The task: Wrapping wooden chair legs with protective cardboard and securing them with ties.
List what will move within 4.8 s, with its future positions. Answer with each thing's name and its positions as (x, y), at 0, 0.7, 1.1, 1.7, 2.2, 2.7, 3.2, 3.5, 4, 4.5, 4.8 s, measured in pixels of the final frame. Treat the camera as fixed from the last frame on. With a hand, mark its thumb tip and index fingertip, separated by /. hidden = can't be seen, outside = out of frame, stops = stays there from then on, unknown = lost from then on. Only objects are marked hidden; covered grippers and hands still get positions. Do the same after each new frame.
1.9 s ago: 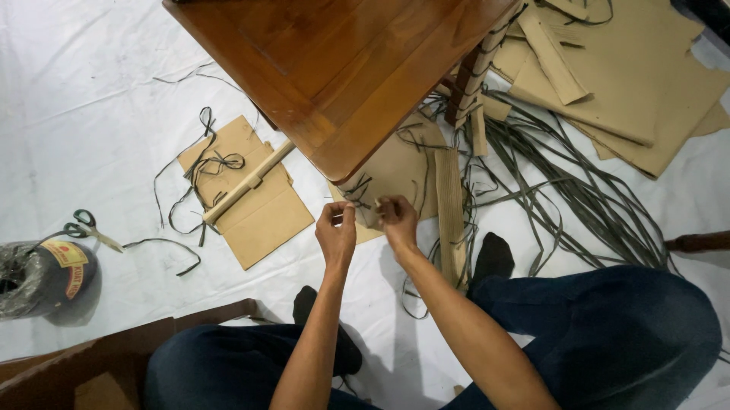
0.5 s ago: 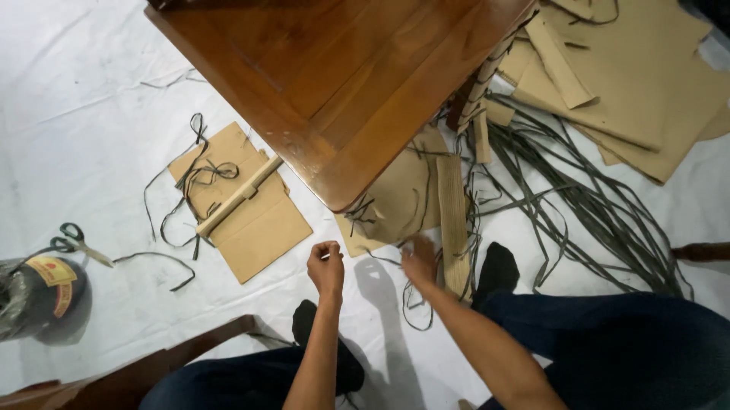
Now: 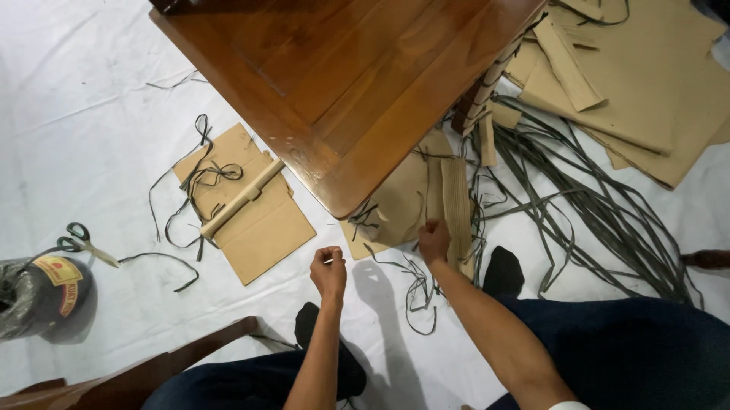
black plastic tie: (428, 199) (371, 210) (367, 226) (351, 249) (356, 258) (363, 264) (368, 266) (360, 260) (364, 266) (361, 260) (366, 254)
left hand: (339, 253)/(339, 250) (345, 209)/(347, 210) (346, 217)/(346, 223) (353, 240)/(355, 245) (357, 248)/(358, 250) (375, 259)/(373, 260) (373, 257)/(372, 260) (357, 246)/(356, 234) (358, 252)/(359, 255) (357, 246)/(359, 234) (366, 239)/(363, 237)
right hand: (421, 226)/(429, 222) (391, 179)/(391, 176) (392, 209)/(392, 208) (386, 241)/(384, 238) (375, 247)/(373, 244) (373, 241)/(366, 237) (369, 251)/(362, 246) (367, 247)/(359, 244) (369, 241)/(364, 237) (369, 241)/(372, 236) (372, 241)/(373, 239)

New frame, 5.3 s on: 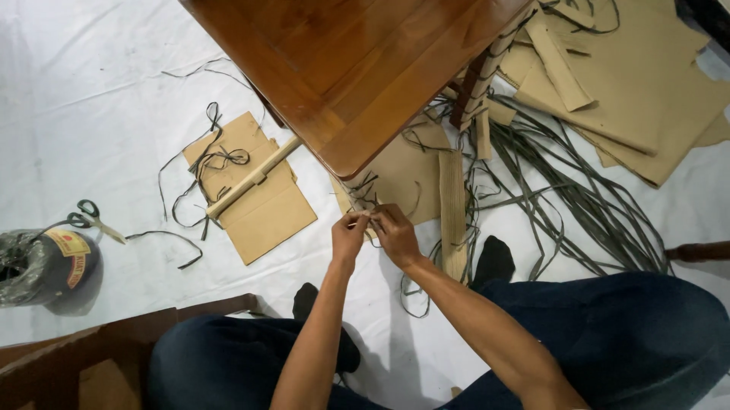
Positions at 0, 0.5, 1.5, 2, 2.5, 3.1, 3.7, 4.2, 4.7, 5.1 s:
left hand: (367, 217)/(367, 216) (348, 210)/(344, 212) (341, 201)/(340, 203) (362, 211)/(358, 208) (361, 209)/(362, 209) (364, 212)/(363, 215) (365, 212)/(358, 210) (364, 212)/(357, 210) (354, 208)/(351, 209) (357, 209)/(353, 209)
right hand: (370, 219)/(373, 220) (389, 201)/(381, 207) (378, 207)/(376, 203) (376, 209)/(374, 206) (371, 214)/(367, 219) (370, 214)/(368, 214) (371, 211)/(368, 213) (370, 210)/(366, 211) (377, 208)/(373, 210) (395, 205)/(391, 205)

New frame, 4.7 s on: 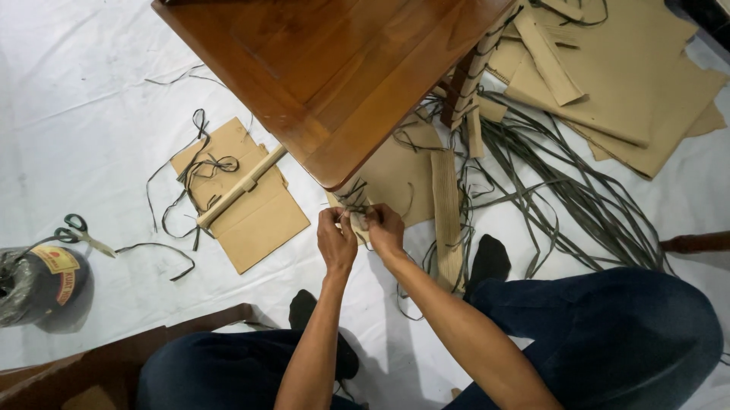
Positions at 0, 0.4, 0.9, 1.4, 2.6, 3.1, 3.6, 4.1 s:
black plastic tie: (370, 249) (370, 249) (370, 249) (398, 225) (352, 198) (342, 222) (341, 237) (349, 237)
left hand: (346, 213)/(342, 214) (348, 214)/(344, 214) (337, 236)/(339, 229) (331, 233)/(332, 223) (331, 210)/(334, 210) (346, 237)/(351, 237) (346, 244)/(351, 244) (354, 247)/(359, 246)
right hand: (369, 212)/(366, 214) (387, 208)/(384, 207) (385, 258)/(386, 241) (400, 230)/(399, 237) (358, 183)/(363, 187) (380, 231)/(378, 227) (371, 241)/(364, 239) (360, 235)/(357, 235)

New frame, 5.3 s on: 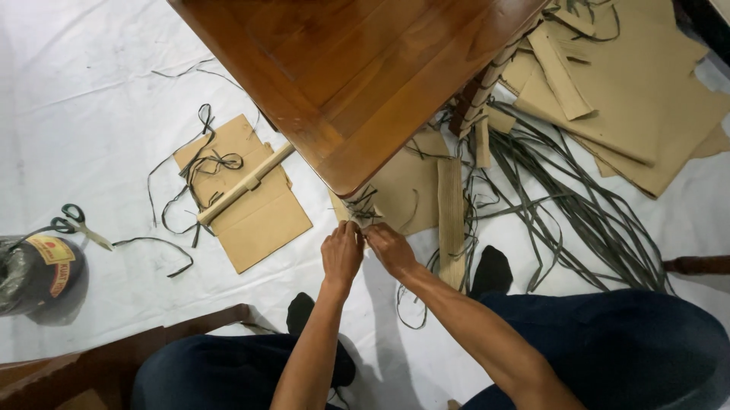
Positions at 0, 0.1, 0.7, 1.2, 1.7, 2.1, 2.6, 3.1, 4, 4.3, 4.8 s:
left hand: (361, 234)/(356, 232) (363, 232)/(357, 236) (358, 233)/(358, 234) (348, 225)/(343, 228) (350, 225)/(342, 226) (354, 223)/(348, 223) (358, 230)/(359, 233) (363, 228)/(363, 227) stops
right hand: (366, 234)/(364, 233) (367, 234)/(366, 234) (373, 230)/(373, 234) (388, 217)/(387, 220) (374, 233)/(376, 217) (374, 230)/(374, 226) (369, 231)/(368, 232) (369, 231)/(369, 232) (373, 227)/(368, 231) stops

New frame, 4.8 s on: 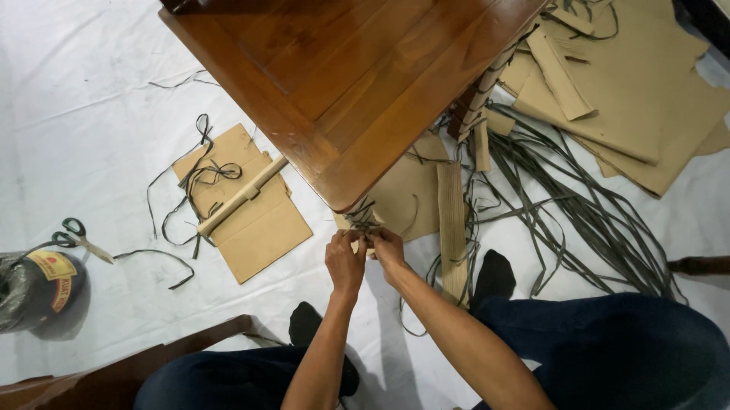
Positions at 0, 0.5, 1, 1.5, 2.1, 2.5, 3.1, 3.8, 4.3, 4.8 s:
black plastic tie: (365, 230) (364, 232) (373, 243) stops
black plastic tie: (408, 327) (408, 327) (408, 327) (399, 305) (374, 355) (370, 402) (429, 287) (394, 265) (368, 248) (371, 262)
left hand: (363, 239)/(359, 241) (354, 237)/(352, 236) (346, 235)/(343, 230) (356, 269)/(352, 264) (363, 285)/(361, 281) (330, 290)/(341, 284) (328, 272)/(331, 269) (353, 253)/(347, 244) (357, 263)/(356, 260) (368, 275)/(371, 280)
right hand: (368, 234)/(366, 234) (377, 232)/(371, 235) (403, 231)/(398, 235) (388, 317)/(396, 308) (372, 314)/(370, 311) (378, 325)/(375, 328) (480, 239)/(466, 234) (388, 214)/(393, 223) (397, 259)/(390, 253) (382, 265)/(379, 259)

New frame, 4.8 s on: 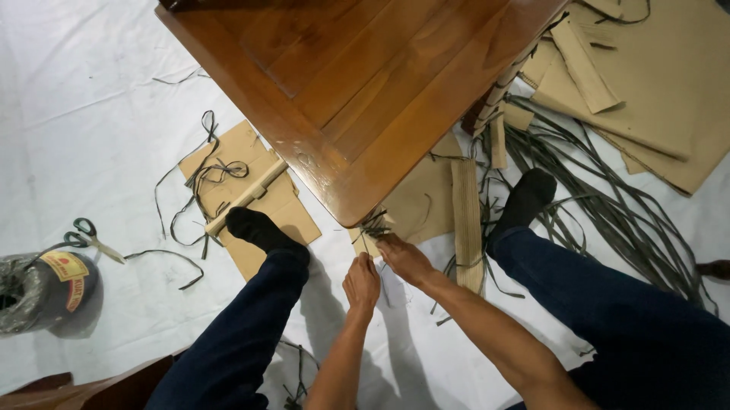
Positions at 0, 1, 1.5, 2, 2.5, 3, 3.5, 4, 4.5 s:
black plastic tie: (366, 245) (373, 250) (368, 242) (373, 239) stops
left hand: (368, 261)/(371, 265) (383, 266)/(383, 271) (365, 252)/(367, 245) (371, 244)/(369, 252) (368, 245)/(367, 244) (354, 237)/(349, 236) (351, 238)/(346, 236) (361, 239)/(359, 239) (369, 240)/(366, 241)
right hand: (382, 251)/(378, 245) (380, 248)/(373, 246) (374, 251)/(371, 252) (381, 248)/(375, 243) (386, 239)/(386, 237) (403, 231)/(398, 235) (384, 241)/(392, 225) (382, 239)/(382, 238) (378, 242)/(375, 247)

